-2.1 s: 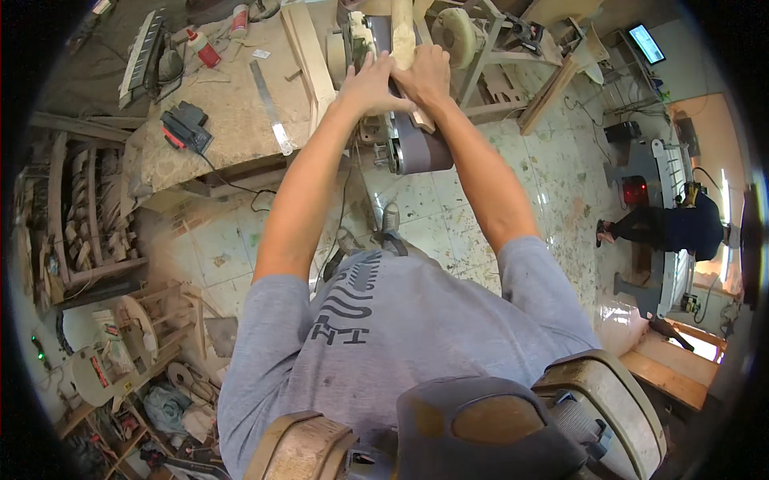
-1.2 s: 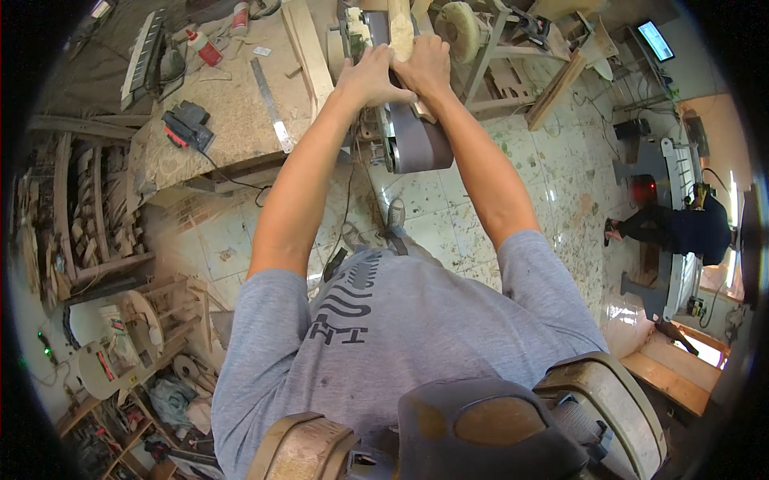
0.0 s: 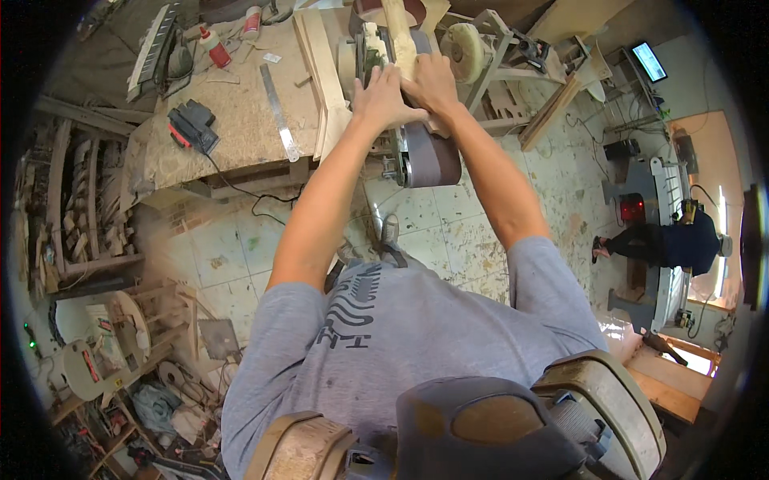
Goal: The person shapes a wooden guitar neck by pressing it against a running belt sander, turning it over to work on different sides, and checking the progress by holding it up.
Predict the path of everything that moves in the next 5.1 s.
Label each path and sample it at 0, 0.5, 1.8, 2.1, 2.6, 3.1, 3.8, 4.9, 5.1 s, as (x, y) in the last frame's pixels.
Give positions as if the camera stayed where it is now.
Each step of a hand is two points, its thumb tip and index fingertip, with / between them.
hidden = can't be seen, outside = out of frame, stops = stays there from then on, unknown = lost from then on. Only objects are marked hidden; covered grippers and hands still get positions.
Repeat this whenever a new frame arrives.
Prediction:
pale wooden guitar neck: (402, 43) (419, 43) (409, 43) (401, 45) (404, 46) (416, 43) (398, 45) stops

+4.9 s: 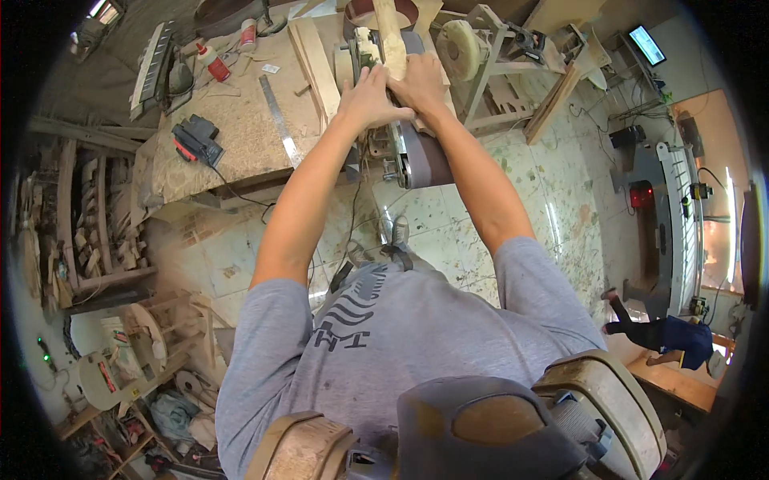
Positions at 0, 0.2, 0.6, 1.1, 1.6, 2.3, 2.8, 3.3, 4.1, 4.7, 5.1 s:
pale wooden guitar neck: (392, 43) (392, 44) (407, 43) (424, 50) (440, 95) (513, 163) (596, 237) (540, 228) (487, 209) (493, 217) (495, 221)
left hand: (408, 117)/(383, 67) (408, 118)/(382, 67) (425, 122)/(398, 70) (398, 83)/(392, 25) (408, 123)/(398, 94) (503, 197)/(496, 156) (570, 183)/(570, 178) (567, 122)/(566, 130) outside outside outside
right hand: (384, 74)/(410, 62) (384, 74)/(410, 62) (400, 78)/(423, 66) (434, 78)/(436, 80) (535, 117)/(493, 98) (521, 164)/(511, 142) (597, 235)/(582, 224) (520, 240)/(504, 234) (470, 221)/(467, 226) (482, 235)/(479, 240) (485, 240)/(483, 245)

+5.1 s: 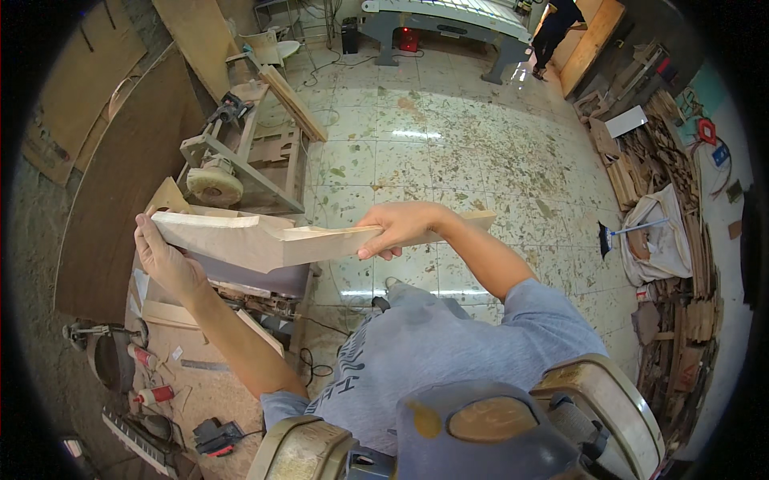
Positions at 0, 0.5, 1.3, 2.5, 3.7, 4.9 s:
pale wooden guitar neck: (345, 244) (347, 233) (361, 218) (362, 190) (352, 173) (313, 167)
left hand: (140, 220)/(152, 211) (145, 217)/(156, 206) (149, 218)/(157, 205) (187, 226)/(194, 232) (246, 236)/(228, 218) unknown
right hand: (360, 257)/(370, 254) (361, 246)/(369, 243) (361, 235)/(368, 225) (368, 198)/(361, 184) (341, 190)/(332, 184) (292, 191)/(294, 188)

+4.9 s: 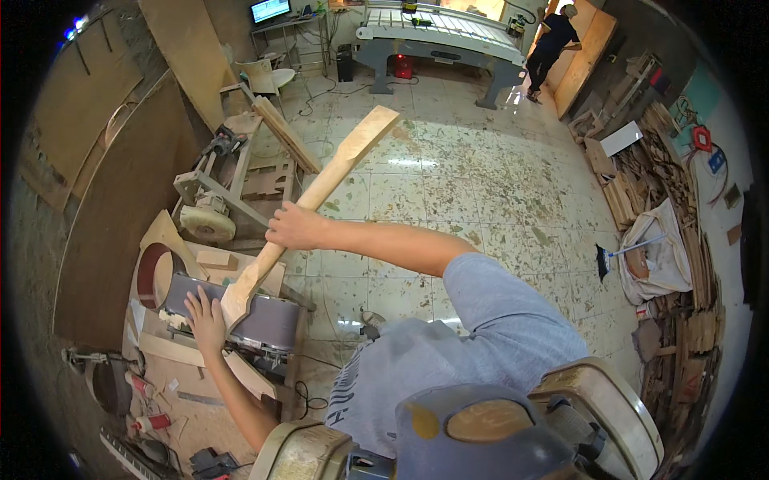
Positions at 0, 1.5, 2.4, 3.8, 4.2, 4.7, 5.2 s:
pale wooden guitar neck: (300, 214) (254, 210) (233, 222) (281, 198) (292, 214) (303, 200) (295, 198)
right hand: (280, 238)/(281, 235) (244, 232)/(245, 232) (232, 221)/(227, 222) (263, 222)/(264, 219) (274, 232)/(275, 228) (287, 218)/(288, 214) (277, 219)/(278, 216)

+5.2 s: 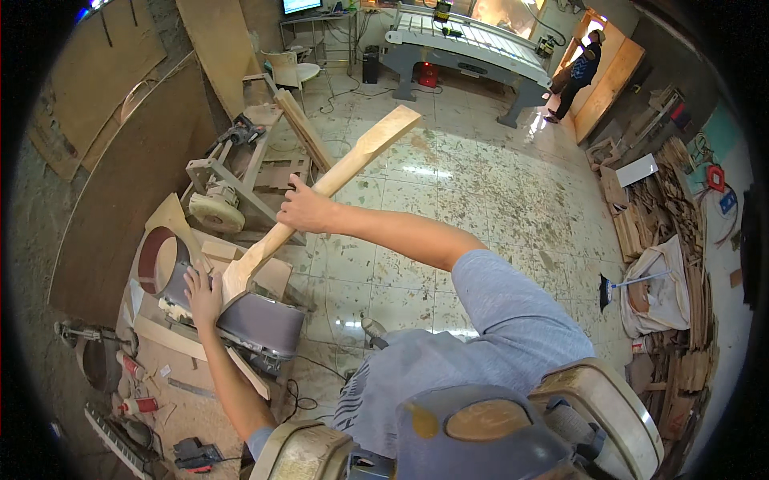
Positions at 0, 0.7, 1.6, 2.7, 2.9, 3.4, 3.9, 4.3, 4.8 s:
pale wooden guitar neck: (310, 200) (271, 198) (238, 215) (238, 225) (254, 216) (291, 202) (257, 207) (235, 228) (258, 199)
left hand: (216, 275)/(196, 261) (208, 294)/(183, 290) (209, 309)/(181, 320) (204, 314)/(176, 321) (207, 296)/(179, 298) (229, 259)/(199, 252) unknown
right hand: (290, 220)/(291, 217) (256, 222)/(257, 220) (236, 223)/(228, 224) (234, 231)/(230, 231) (252, 217)/(246, 218) (298, 192)/(287, 194) (261, 198)/(254, 199) (235, 224)/(231, 223) (260, 185)/(254, 189)

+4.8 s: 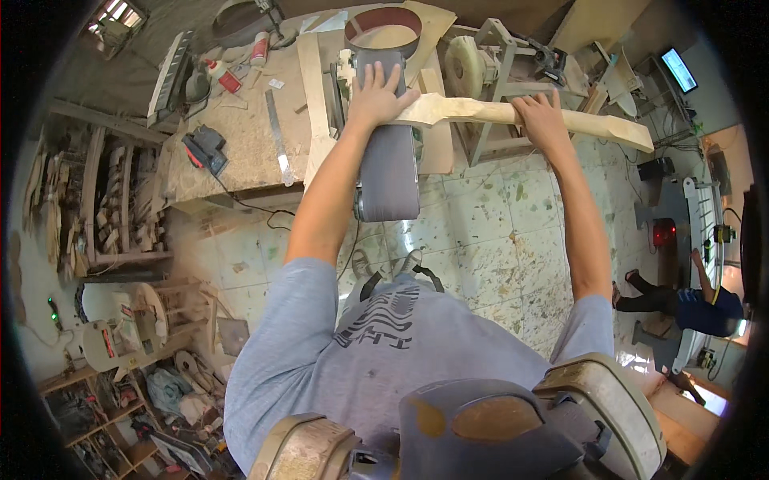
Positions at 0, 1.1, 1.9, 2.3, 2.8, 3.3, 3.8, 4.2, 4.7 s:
pale wooden guitar neck: (511, 114) (468, 185) (347, 242) (308, 218) (303, 186) (322, 166) (332, 132) (341, 71) (393, 57)
left hand: (418, 96)/(393, 64) (275, 147)/(280, 122) (361, 284)/(364, 268) (319, 296)/(325, 281) (285, 261)/(279, 226) (269, 203)/(261, 159) (281, 76)/(278, 53) (321, 7)/outside (356, 130)/(352, 114)
right hand: (525, 111)/(518, 105) (456, 210)/(450, 205) (328, 294)/(322, 272) (406, 229)/(364, 206) (569, 135)/(494, 122) (566, 152)/(496, 152) (388, 235)/(381, 173) (346, 161)/(377, 126) (377, 111)/(407, 102)

